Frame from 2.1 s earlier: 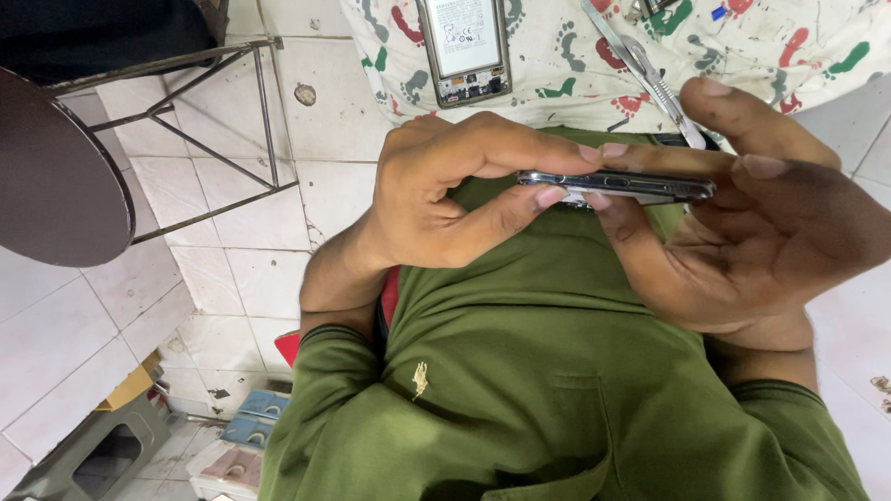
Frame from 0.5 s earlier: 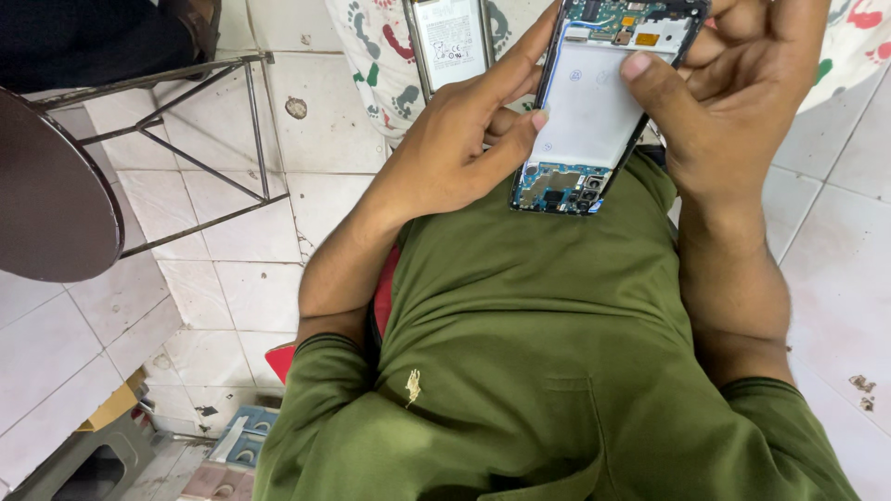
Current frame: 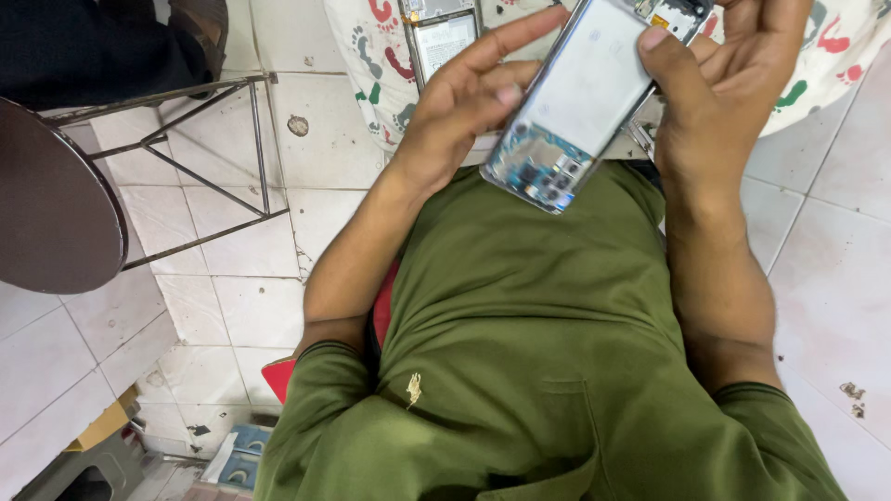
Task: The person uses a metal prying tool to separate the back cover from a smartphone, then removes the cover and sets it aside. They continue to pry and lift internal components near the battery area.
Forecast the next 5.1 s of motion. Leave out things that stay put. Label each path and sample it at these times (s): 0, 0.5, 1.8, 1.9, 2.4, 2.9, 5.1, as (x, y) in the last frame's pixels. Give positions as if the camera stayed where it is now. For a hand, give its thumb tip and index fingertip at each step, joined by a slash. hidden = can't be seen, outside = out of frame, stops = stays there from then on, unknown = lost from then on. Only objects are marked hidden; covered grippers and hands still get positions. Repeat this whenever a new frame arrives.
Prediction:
phone housing with blue circuit board: (592, 81) (477, 42) (310, 22) (314, 25) (476, 54) outside outside
phone frame with battery: (443, 35) (443, 35) (443, 35) (443, 35) (443, 35) (455, 28) (456, 49)
left hand: (510, 95)/(543, 18) (353, 25)/outside outside outside outside (498, 43)/outside (453, 18)/(511, 34)
right hand: (653, 35)/outside (525, 117)/(553, 17) (555, 19)/outside (535, 14)/outside (509, 92)/(490, 55) (815, 11)/outside unknown

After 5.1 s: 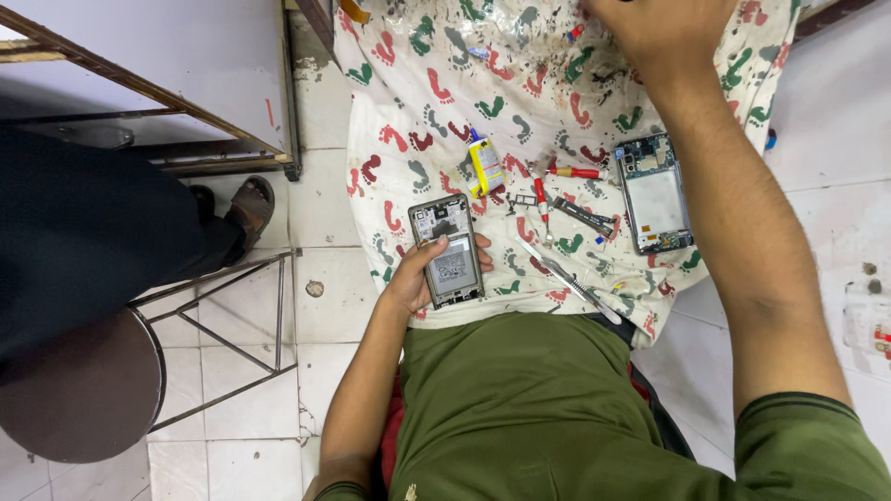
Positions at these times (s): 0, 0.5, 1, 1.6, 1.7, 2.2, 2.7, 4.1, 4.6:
phone frame with battery: (447, 250) (449, 252) (437, 252) (436, 247) (435, 249) (443, 256) (439, 269) (432, 284) (439, 284)
flat metal prying tool: (560, 273) (560, 273) (560, 273) (553, 240) (552, 240) (552, 243) (569, 245) (551, 384) (548, 377)
left hand: (445, 236)/(483, 241) (446, 233)/(485, 239) (416, 235)/(471, 238) (423, 231)/(472, 230) (423, 231)/(472, 230) (425, 240)/(481, 226) (413, 265)/(482, 251) (413, 292)/(482, 231) (428, 289)/(487, 236)

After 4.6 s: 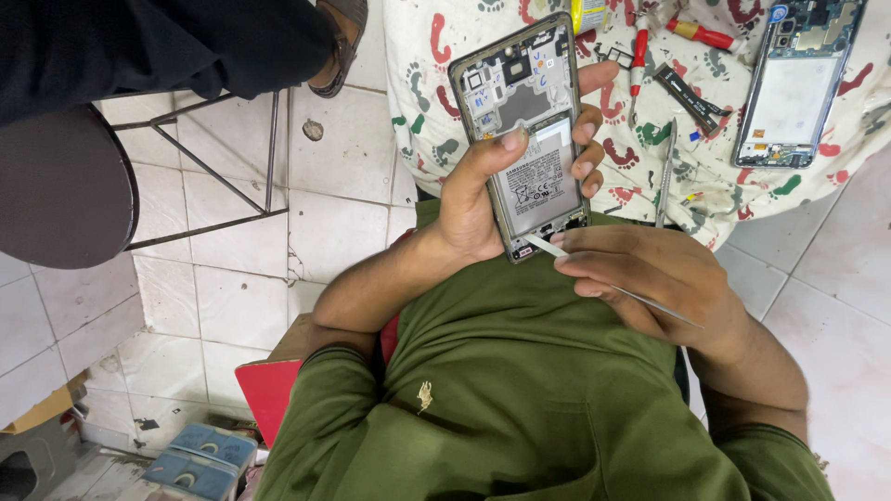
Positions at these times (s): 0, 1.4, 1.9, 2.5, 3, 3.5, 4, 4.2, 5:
phone frame with battery: (522, 139) (520, 128) (513, 128) (519, 129) (511, 131) (508, 121) (505, 168) (503, 171) (500, 193)
flat metal prying tool: (613, 285) (584, 295) (572, 292) (577, 288) (569, 284) (645, 340) (664, 267) (655, 272) (668, 244)
left hand: (513, 142)/(598, 83) (490, 96)/(590, 80) (468, 76)/(565, 78) (476, 79)/(575, 84) (460, 70)/(558, 71) (450, 87)/(566, 79) (449, 206)/(582, 125) (454, 224)/(582, 129) (445, 279)/(592, 148)
right hand: (574, 289)/(564, 260) (544, 288)/(545, 262) (536, 281)/(539, 257) (540, 276)/(542, 251) (539, 272)/(539, 252) (595, 318)/(594, 291) (642, 242)/(637, 218) (636, 247)/(635, 218) (657, 231)/(621, 201)

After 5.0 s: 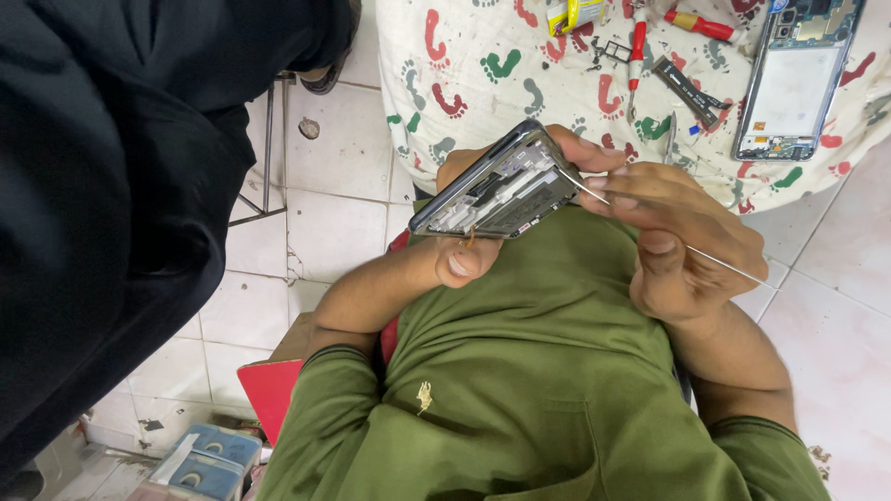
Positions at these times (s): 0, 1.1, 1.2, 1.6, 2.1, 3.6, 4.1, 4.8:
phone frame with battery: (498, 189) (508, 198) (508, 199) (505, 218) (501, 223) (484, 173) (477, 172) (466, 166)
flat metal prying tool: (668, 239) (613, 279) (647, 273) (674, 265) (696, 257) (639, 276) (658, 260) (658, 249)
left hand: (443, 276)/(591, 143) (486, 291)/(564, 154) (488, 301)/(565, 151) (495, 307)/(572, 164) (482, 306)/(577, 172) (410, 231)/(559, 149) (401, 234)/(558, 158) (387, 217)/(533, 146)
right hand: (656, 227)/(620, 197) (596, 249)/(595, 228) (609, 235)/(603, 213) (632, 241)/(621, 239) (657, 247)/(630, 233) (605, 237)/(599, 228) (613, 238)/(603, 221) (628, 222)/(613, 216)

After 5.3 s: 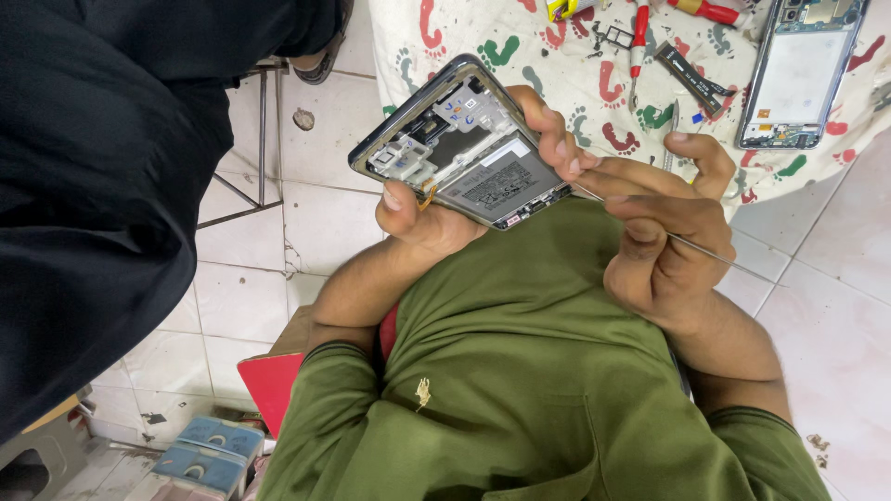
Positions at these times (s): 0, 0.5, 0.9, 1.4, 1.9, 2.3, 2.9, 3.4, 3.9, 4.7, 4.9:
phone frame with battery: (462, 150) (454, 134) (455, 133) (450, 132) (453, 127) (440, 115) (544, 173) (628, 165) (589, 220) (572, 243) (566, 240)
flat metal prying tool: (660, 230) (634, 259) (642, 268) (680, 197) (659, 252) (652, 273) (751, 104) (806, 91) (759, 281) (718, 307) (741, 307)
left hand: (376, 196)/(539, 125) (378, 180)/(513, 100) (370, 172)/(508, 97) (353, 161)/(501, 97) (353, 130)/(493, 86) (341, 144)/(461, 69) (466, 238)/(521, 70) (513, 162)/(655, 136) (557, 201)/(612, 115) (504, 168)/(628, 162) (509, 157)/(633, 149)
right hand: (639, 205)/(624, 202) (605, 214)/(603, 202) (611, 211)/(605, 196) (650, 191)/(623, 174) (610, 205)/(608, 192) (608, 199)/(605, 188) (763, 95)/(711, 128) (839, 73)/(778, 95) (709, 234)/(728, 225) (646, 271)/(675, 261) (646, 268)/(675, 257)

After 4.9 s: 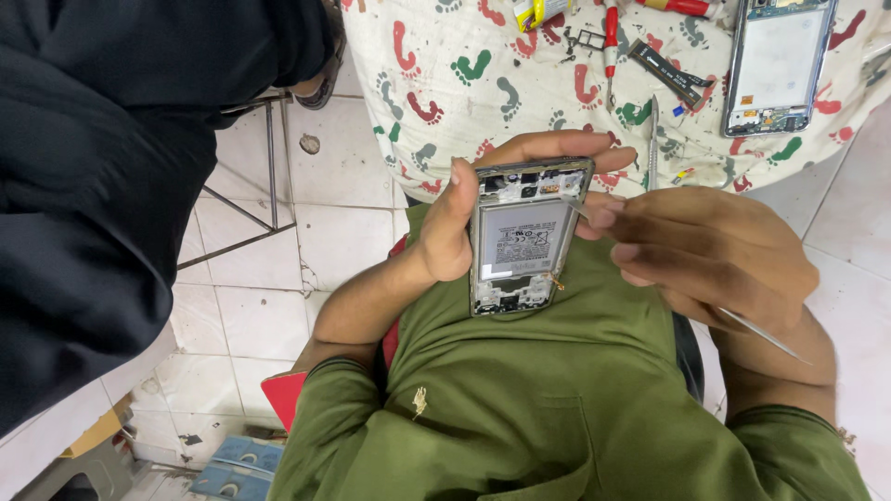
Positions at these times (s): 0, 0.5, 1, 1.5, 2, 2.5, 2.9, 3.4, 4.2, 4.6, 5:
phone frame with battery: (526, 237) (532, 244) (536, 247) (540, 242) (540, 245) (544, 249) (542, 247) (545, 244) (506, 257) (509, 266) (511, 268)
flat metal prying tool: (696, 289) (722, 252) (738, 203) (706, 253) (712, 237) (717, 222) (685, 305) (717, 231) (683, 208) (667, 197) (659, 187)
left hand: (454, 163)/(589, 143) (487, 183)/(603, 160) (489, 193)/(612, 164) (503, 176)/(621, 156) (497, 184)/(626, 172) (512, 190)/(625, 173) (509, 186)/(625, 173) (519, 173)/(633, 162) (563, 142)/(588, 240) (532, 150)/(609, 225) (540, 164)/(596, 241)
right hand: (605, 258)/(626, 245) (632, 252)/(630, 233) (684, 227)/(646, 195) (621, 236)/(614, 226) (632, 232)/(615, 223) (650, 226)/(622, 216) (594, 255)/(595, 249) (646, 222)/(637, 220) (612, 257)/(590, 240) (631, 213)/(583, 208) (636, 205)/(596, 208)

